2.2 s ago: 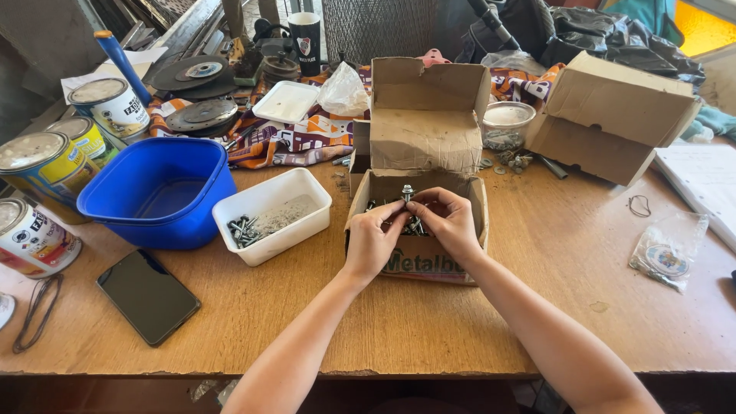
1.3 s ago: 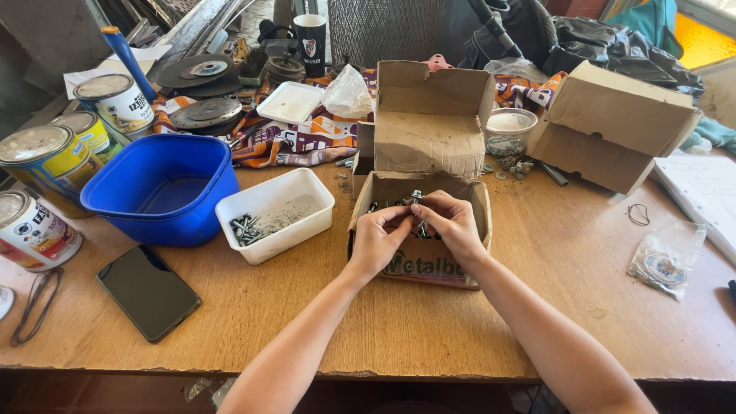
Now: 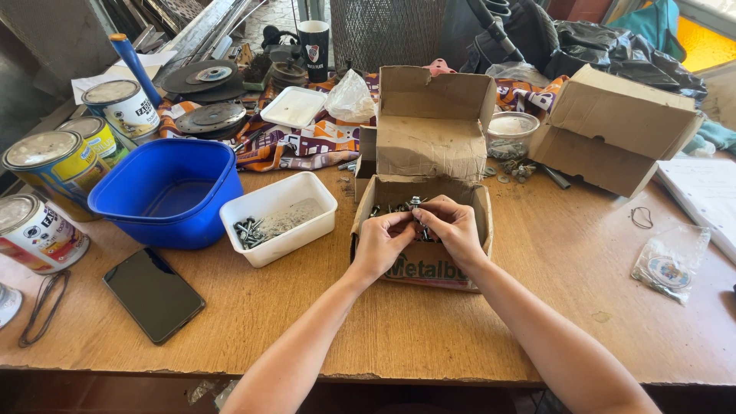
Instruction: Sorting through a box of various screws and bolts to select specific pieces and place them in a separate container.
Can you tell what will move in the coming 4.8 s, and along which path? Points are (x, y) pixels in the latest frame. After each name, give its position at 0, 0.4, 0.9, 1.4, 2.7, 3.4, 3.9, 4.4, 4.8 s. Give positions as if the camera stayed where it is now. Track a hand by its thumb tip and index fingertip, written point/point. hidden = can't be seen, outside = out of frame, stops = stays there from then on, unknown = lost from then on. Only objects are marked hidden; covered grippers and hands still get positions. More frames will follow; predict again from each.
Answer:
left hand: (419, 224)/(424, 216) (351, 212)/(356, 204) (261, 217)/(263, 217) (266, 211)/(273, 210) (425, 214)/(430, 208) (427, 214)/(434, 216) (426, 214)/(433, 217) (420, 210)/(429, 215) (417, 211)/(425, 217)
right hand: (415, 210)/(415, 204) (426, 202)/(431, 210) (427, 200)/(432, 213) (428, 200)/(433, 210) (429, 198)/(425, 195) (428, 203)/(423, 194) (424, 200)/(425, 193) (419, 204)/(418, 200) (418, 204)/(416, 199)

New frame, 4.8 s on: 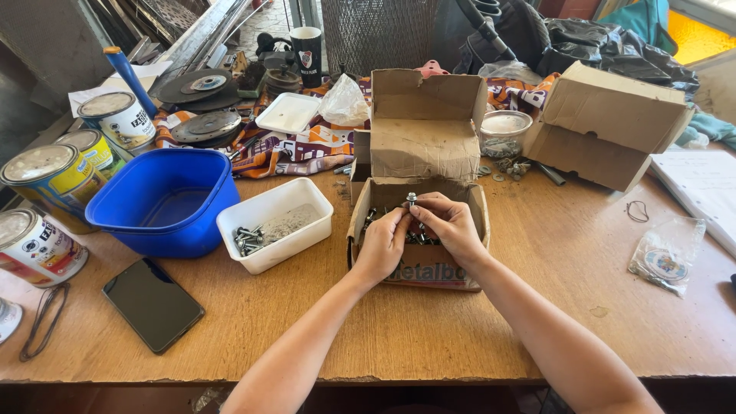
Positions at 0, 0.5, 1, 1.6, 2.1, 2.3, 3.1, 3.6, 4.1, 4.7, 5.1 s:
black smartphone: (153, 305) (153, 305) (153, 305) (153, 305) (146, 286) (149, 293) (94, 295) (111, 229) (234, 185) (292, 166) (293, 167)
left hand: (411, 214)/(418, 220) (414, 214)/(417, 213) (409, 218)/(421, 208) (225, 261)/(172, 256) (197, 272)/(98, 292) (182, 283)/(100, 306) (72, 288)/(85, 286) (172, 233)/(74, 234) (280, 196)/(200, 189) (332, 179)/(253, 167) (331, 178)/(254, 166)
right hand: (412, 207)/(409, 202) (410, 214)/(417, 205) (408, 217)/(415, 206) (416, 206)/(424, 208) (412, 211)/(417, 206) (409, 214)/(415, 207) stops

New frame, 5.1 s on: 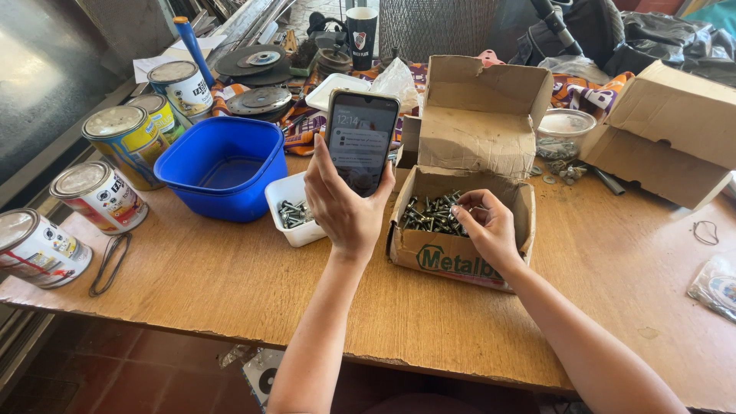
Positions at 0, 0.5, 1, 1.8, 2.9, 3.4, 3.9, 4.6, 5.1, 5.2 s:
black smartphone: (360, 143) (334, 149) (194, 265) (200, 267) stops
left hand: (385, 160)/(315, 140) (363, 167)/(289, 147) (230, 265)/(143, 254) (300, 191)/(302, 190) (460, 195)/(455, 186) (455, 195)/(452, 189) (404, 188)/(404, 173) (314, 205)/(312, 201) (452, 202)/(455, 187) (461, 205)/(463, 189)
right hand: (455, 207)/(459, 201) (456, 207)/(459, 201) (453, 210)/(457, 204) (452, 214)/(457, 205) (463, 204)/(467, 187) (463, 201)/(461, 195) (477, 196)/(484, 177) (471, 200)/(474, 186) (455, 208)/(463, 190) (460, 206)/(463, 192)

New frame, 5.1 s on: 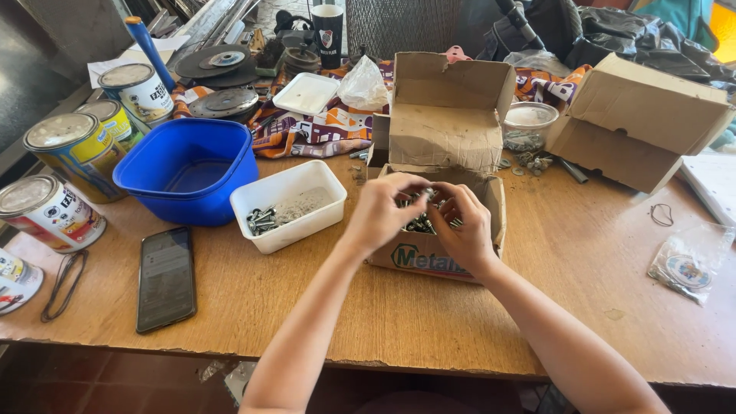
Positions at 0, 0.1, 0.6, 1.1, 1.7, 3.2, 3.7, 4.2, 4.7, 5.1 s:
left hand: (425, 195)/(428, 181) (434, 198)/(435, 182) (433, 206)/(441, 199) (431, 211)/(442, 204) (437, 209)/(443, 210) (440, 206)/(448, 212) (440, 209)/(442, 206) stops
right hand: (429, 201)/(435, 183) (433, 199)/(436, 185) (438, 194)/(438, 186) (440, 189)/(439, 188) (439, 191)/(429, 188) (431, 200)/(432, 188) (435, 198)/(434, 188) (435, 198)/(440, 190) (438, 197)/(435, 185) (445, 188)/(439, 182)

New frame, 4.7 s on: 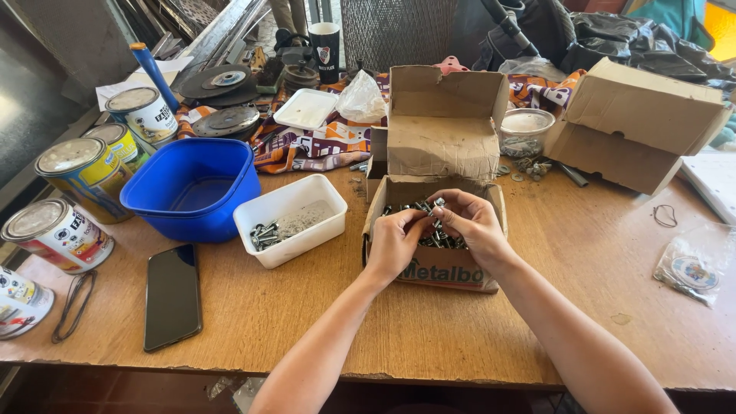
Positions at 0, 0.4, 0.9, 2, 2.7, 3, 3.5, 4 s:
right hand: (433, 207)/(430, 195) (440, 198)/(434, 192) (439, 205)/(430, 195) (428, 208)/(428, 200) (426, 210)/(433, 207) (426, 209)/(434, 209) (425, 209)/(433, 209) (427, 207)/(427, 200)

